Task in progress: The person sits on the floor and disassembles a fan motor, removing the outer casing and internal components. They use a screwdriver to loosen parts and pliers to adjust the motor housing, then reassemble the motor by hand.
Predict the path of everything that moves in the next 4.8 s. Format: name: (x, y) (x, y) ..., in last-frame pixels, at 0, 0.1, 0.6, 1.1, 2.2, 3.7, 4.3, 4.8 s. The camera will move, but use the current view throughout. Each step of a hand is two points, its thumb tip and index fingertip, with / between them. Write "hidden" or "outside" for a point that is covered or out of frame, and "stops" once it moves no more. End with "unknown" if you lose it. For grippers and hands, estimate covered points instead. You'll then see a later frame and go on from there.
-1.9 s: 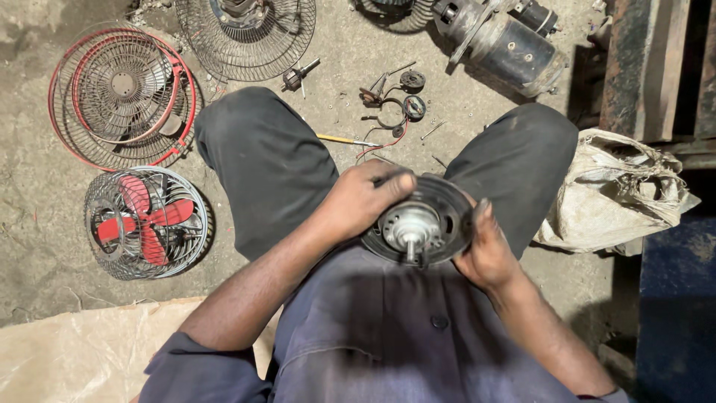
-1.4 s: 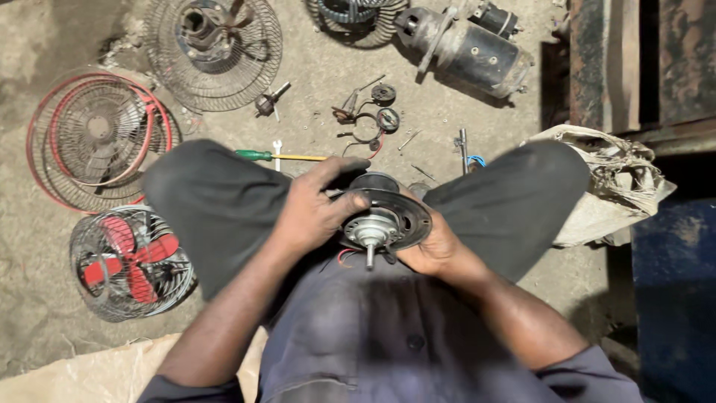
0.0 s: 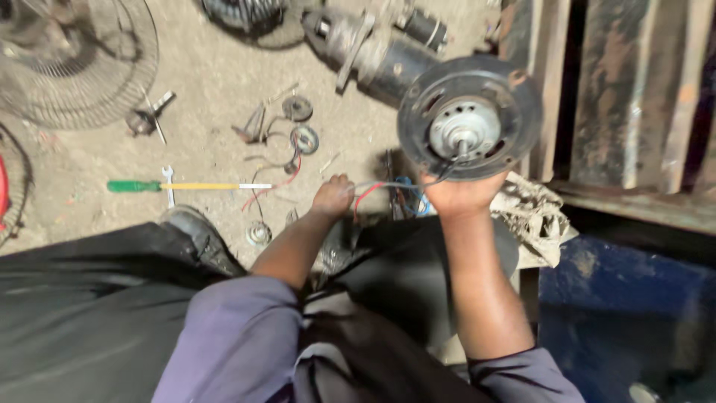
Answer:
black fan motor with round flange: (468, 121) (471, 120) (474, 122) (444, 145) (334, 215) (335, 245) (325, 246) (315, 235)
left hand: (346, 192)/(347, 188) (339, 186)/(342, 179) (275, 164)/(260, 139) (231, 206)/(206, 174) (275, 205)/(276, 194) (308, 238)/(301, 217) (304, 236)/(296, 213) (283, 211)/(283, 198)
right hand: (518, 124)/(475, 92) (517, 123)/(478, 94) (504, 134)/(468, 110) (484, 145)/(445, 126) (365, 190)/(331, 184) (353, 184)/(306, 186) (354, 187)/(304, 188) (367, 192)/(313, 182)

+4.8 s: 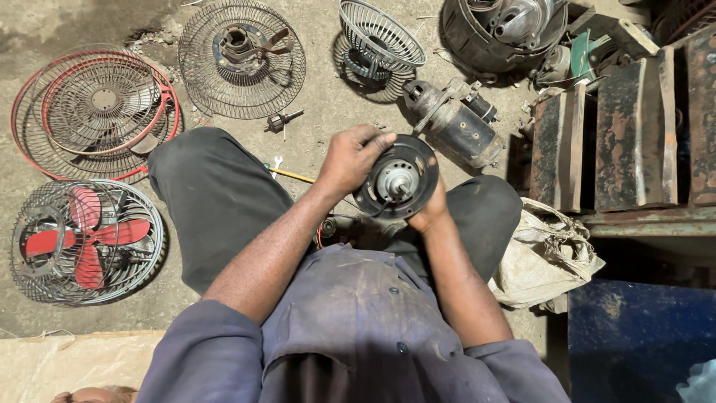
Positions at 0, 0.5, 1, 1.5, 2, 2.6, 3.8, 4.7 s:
black fan motor with round flange: (396, 178) (391, 166) (408, 192) (413, 187) stops
left hand: (392, 139)/(386, 140) (378, 127)/(377, 132) (408, 149)/(404, 152) (410, 144)/(404, 144) (408, 144)/(402, 147) (402, 143)/(396, 147) stops

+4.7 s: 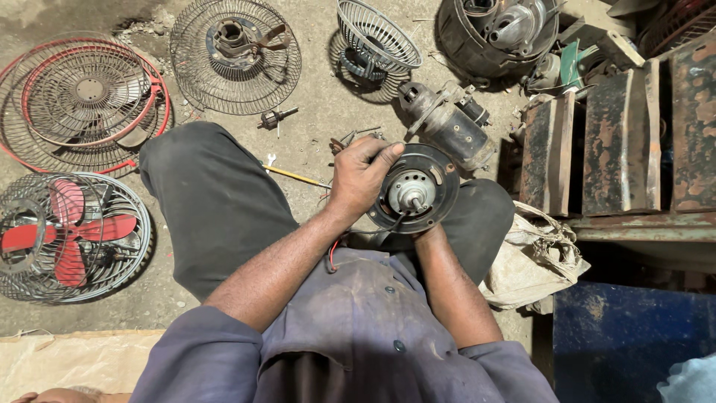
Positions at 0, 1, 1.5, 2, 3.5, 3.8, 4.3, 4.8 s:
black fan motor with round flange: (412, 189) (415, 191) (389, 205) (388, 219) (382, 226) (386, 231) (376, 222) (429, 188)
left hand: (400, 150)/(394, 152) (400, 153)/(394, 155) (352, 121)/(378, 155) (347, 136)/(382, 171) (338, 148)/(377, 177) (339, 152)/(378, 180) (339, 143)/(377, 173) (404, 146)/(400, 153)

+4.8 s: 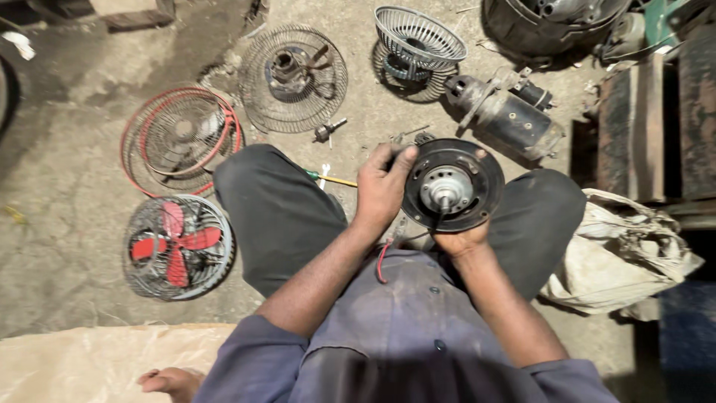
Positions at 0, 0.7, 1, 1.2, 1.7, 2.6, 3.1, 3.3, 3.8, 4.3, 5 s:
black fan motor with round flange: (450, 187) (449, 191) (448, 193) (443, 187) (442, 185) (436, 197) (469, 196) (511, 200) (526, 206) (529, 203) (572, 201)
long thin metal bolt: hidden hidden hidden hidden hidden hidden (419, 173) (440, 165) hidden hidden hidden
left hand: (412, 148)/(414, 155) (424, 154)/(420, 159) (422, 156)/(418, 162) (411, 151)/(413, 160) (389, 156)/(395, 148) (404, 150)/(412, 154) (411, 147)/(410, 139) (425, 157)/(411, 148) (488, 193)/(474, 178) (491, 194)/(477, 179) (509, 267)/(523, 254)
right hand: (482, 176)/(452, 164) (469, 180)/(438, 174) (467, 182)/(437, 175) (470, 175)/(442, 166) (490, 188)/(465, 168) (486, 192)/(458, 172) (486, 197)/(469, 193) (491, 205)/(480, 183) (472, 221)/(452, 205) (475, 215)/(453, 200) (480, 227)/(456, 214)

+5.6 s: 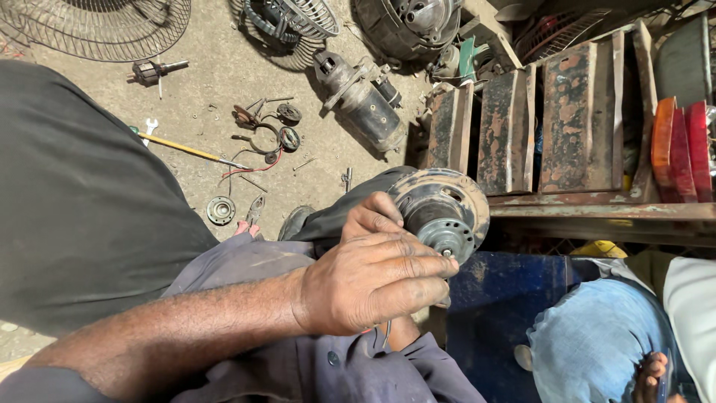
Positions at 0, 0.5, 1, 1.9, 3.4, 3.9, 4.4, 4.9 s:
black fan motor with round flange: (440, 221) (409, 222) (391, 216) (307, 183) (288, 169) (288, 170) (285, 171) (309, 216)
left hand: (426, 301)/(436, 289) (389, 267)/(407, 256) (367, 256)/(379, 241) (275, 137)/(279, 140) (264, 144)/(267, 145) (263, 142)/(268, 147) (257, 148)/(269, 151) (283, 191)/(301, 193)
right hand: (349, 216)/(327, 204) (349, 209)/(325, 197) (352, 195)/(326, 182) (355, 184)/(327, 168) (313, 175)/(302, 160) (314, 175)/(304, 159) (313, 175)/(302, 162) (335, 220)/(334, 216)

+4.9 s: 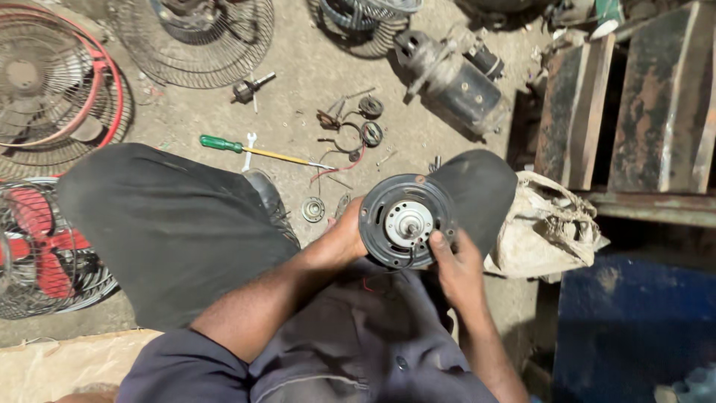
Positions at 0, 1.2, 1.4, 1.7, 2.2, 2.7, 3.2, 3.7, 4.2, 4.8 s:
black fan motor with round flange: (407, 222) (413, 235) (406, 238) (407, 238) (401, 235) (396, 233) (394, 232) (394, 238) stops
left hand: (383, 193)/(401, 195) (390, 188)/(396, 197) (386, 193)/(388, 201) (388, 196)/(390, 205) (378, 212)/(385, 215) (371, 214)/(378, 217) (370, 210)/(379, 215) (372, 216)/(378, 217) (370, 214)/(374, 214) (370, 208)/(378, 214)
right hand: (433, 232)/(434, 224) (434, 230)/(429, 201) (423, 232)/(416, 208) (424, 233)/(415, 210) (418, 222)/(408, 201) (411, 219)/(400, 199) (409, 220)/(397, 199) (407, 226)/(395, 205) stops

